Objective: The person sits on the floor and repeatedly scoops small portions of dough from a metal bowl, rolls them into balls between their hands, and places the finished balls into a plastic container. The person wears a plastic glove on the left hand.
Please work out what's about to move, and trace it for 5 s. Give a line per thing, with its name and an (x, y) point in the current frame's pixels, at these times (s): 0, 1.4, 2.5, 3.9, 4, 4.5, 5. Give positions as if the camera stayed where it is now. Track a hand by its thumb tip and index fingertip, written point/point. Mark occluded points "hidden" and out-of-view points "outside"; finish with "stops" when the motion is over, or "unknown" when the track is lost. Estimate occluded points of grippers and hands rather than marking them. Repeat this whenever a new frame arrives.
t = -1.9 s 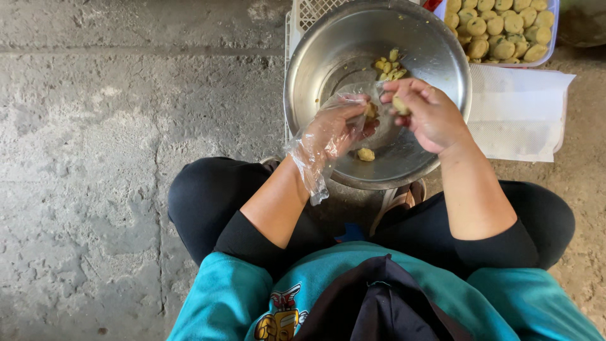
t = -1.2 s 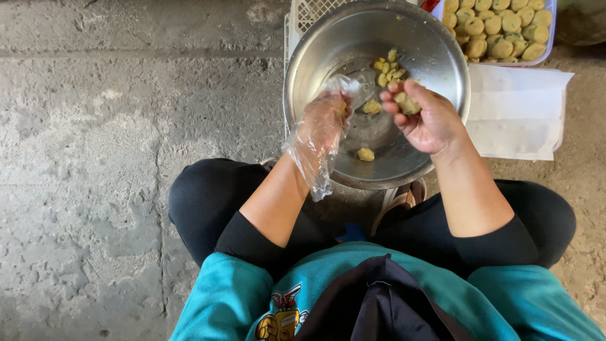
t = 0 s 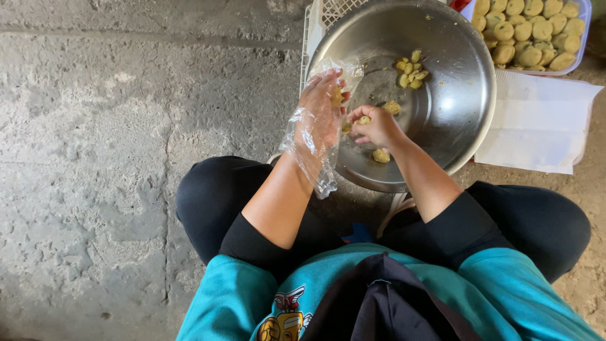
yellow dough portion: (363, 121) (479, 92) hidden (399, 134) (392, 133) (495, 31) hidden
left hand: (332, 74)/(339, 72) (372, 87)/(383, 81) (373, 152)/(368, 87) (374, 74)/(431, 78) (370, 78)/(419, 60) (336, 68)/(366, 51) (320, 61)/(344, 43)
right hand: (355, 129)/(352, 121) (505, 63)/(485, 84) (388, 159)/(384, 99) (398, 145)/(406, 113) (389, 146)/(397, 116) (490, 43)/(500, 21) (473, 38)/(478, 30)

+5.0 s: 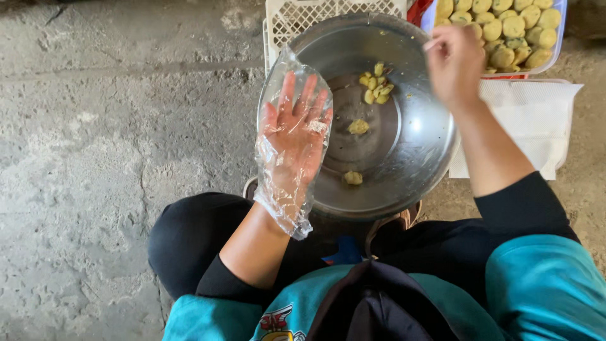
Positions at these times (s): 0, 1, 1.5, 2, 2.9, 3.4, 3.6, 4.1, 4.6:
yellow dough portion: (358, 127) (395, 129) hidden hidden (355, 188) (332, 178) (360, 125) hidden hidden
left hand: (265, 102)/(292, 75) (278, 105)/(310, 80) (325, 170)/(338, 126) (378, 154)/(408, 137) (342, 127)/(374, 112) (288, 116)/(326, 87) (274, 120)/(302, 97) (251, 103)/(273, 77) (251, 107)/(273, 76)
right hand: (433, 46)/(437, 38) (410, 98)/(392, 117) (332, 206)/(313, 154) (344, 175)/(338, 126) (354, 204)/(326, 151) (328, 196)/(325, 170) (363, 128)/(359, 110) (459, 7)/outside (347, 178)/(342, 170)

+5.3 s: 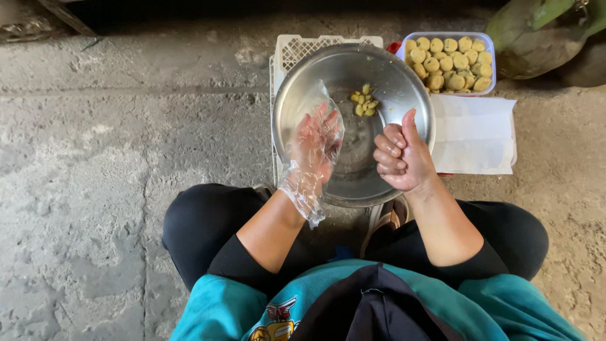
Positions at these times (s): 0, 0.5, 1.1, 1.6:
yellow dough portion: (370, 167) (408, 155) hidden hidden
left hand: (307, 115)/(326, 104) (333, 133)/(354, 130) (338, 127)/(363, 122) (323, 185)/(321, 152)
right hand: (414, 111)/(403, 145) (416, 111)/(404, 136) (351, 165)/(348, 122) (347, 180)/(325, 142)

